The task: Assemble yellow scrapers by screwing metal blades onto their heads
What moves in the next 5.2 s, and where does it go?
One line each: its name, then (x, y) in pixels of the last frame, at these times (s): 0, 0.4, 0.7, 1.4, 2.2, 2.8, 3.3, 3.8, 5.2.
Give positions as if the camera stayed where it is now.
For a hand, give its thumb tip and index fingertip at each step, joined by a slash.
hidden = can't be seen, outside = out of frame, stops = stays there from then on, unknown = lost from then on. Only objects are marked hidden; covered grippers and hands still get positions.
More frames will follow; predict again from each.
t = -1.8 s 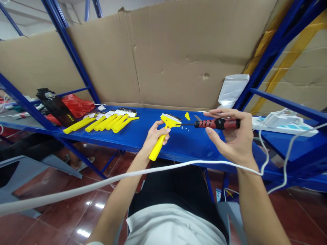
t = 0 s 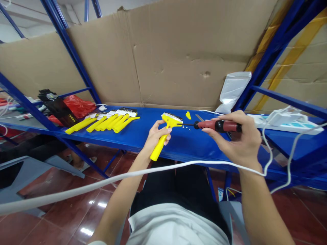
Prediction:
right hand: (203, 130)/(218, 119) (203, 128)/(212, 121) (204, 127)/(214, 120) (208, 130)/(217, 117) (202, 126)/(214, 121) (202, 127)/(218, 115) (201, 127)/(219, 116) (200, 131)/(218, 120) (206, 121)/(218, 112)

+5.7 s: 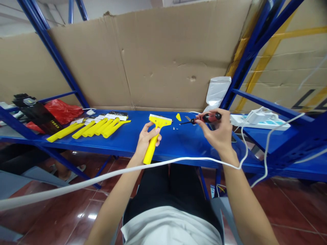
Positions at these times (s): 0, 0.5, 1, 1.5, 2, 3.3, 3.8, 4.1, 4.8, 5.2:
red and black screwdriver: (205, 118) (218, 116) (202, 125) (194, 128) (193, 128) (192, 128) (191, 127) (194, 124) (191, 123) (195, 123)
right hand: (195, 122)/(209, 112) (204, 120)/(231, 113) (188, 130)/(214, 123) (179, 137)/(203, 127) (179, 137)/(203, 127) (178, 138)/(201, 126) (178, 137)/(199, 126) (183, 128)/(204, 120) (185, 122)/(199, 118) (189, 121)/(202, 116)

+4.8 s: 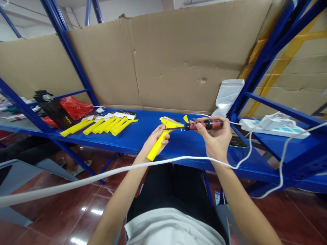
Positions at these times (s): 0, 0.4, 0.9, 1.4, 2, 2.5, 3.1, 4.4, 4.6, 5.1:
yellow scraper: (161, 137) (162, 137) (162, 137) (162, 137) (163, 138) (164, 139) (165, 140) (168, 141) stops
red and black screwdriver: (202, 125) (206, 125) (205, 125) (207, 125) (212, 130) (213, 131) (214, 130) (221, 128) (222, 129) (221, 132)
left hand: (166, 127)/(165, 124) (167, 127)/(166, 122) (167, 130)/(164, 121) (168, 131)/(165, 121) (170, 131)/(166, 122) (173, 132)/(167, 123) (176, 133)/(168, 124) (178, 136)/(172, 129) stops
right hand: (196, 124)/(210, 120) (200, 123)/(214, 118) (200, 124)/(213, 118) (201, 123)/(215, 117) (200, 135)/(222, 121) (201, 137)/(226, 121) (198, 136)/(226, 117) (203, 131)/(234, 118) (202, 131)/(235, 120) (199, 135)/(235, 125)

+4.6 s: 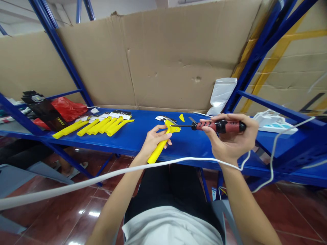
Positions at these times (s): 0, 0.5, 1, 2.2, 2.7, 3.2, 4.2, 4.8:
red and black screwdriver: (215, 127) (213, 130) (209, 127) (204, 128) stops
right hand: (195, 129)/(227, 117) (193, 134)/(227, 123) (194, 135)/(219, 119) (193, 131)/(209, 121) (197, 130)/(211, 119) (195, 132)/(210, 119) (196, 131)/(211, 118) (195, 127)/(210, 121)

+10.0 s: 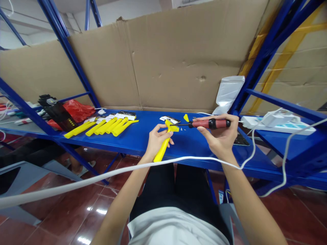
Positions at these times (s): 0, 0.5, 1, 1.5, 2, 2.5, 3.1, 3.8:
right hand: (194, 130)/(215, 119) (195, 129)/(216, 119) (195, 128)/(216, 118) (196, 128)/(215, 119) (194, 130)/(217, 119) (194, 130)/(217, 119) (194, 129)/(216, 119) (198, 123)/(220, 119)

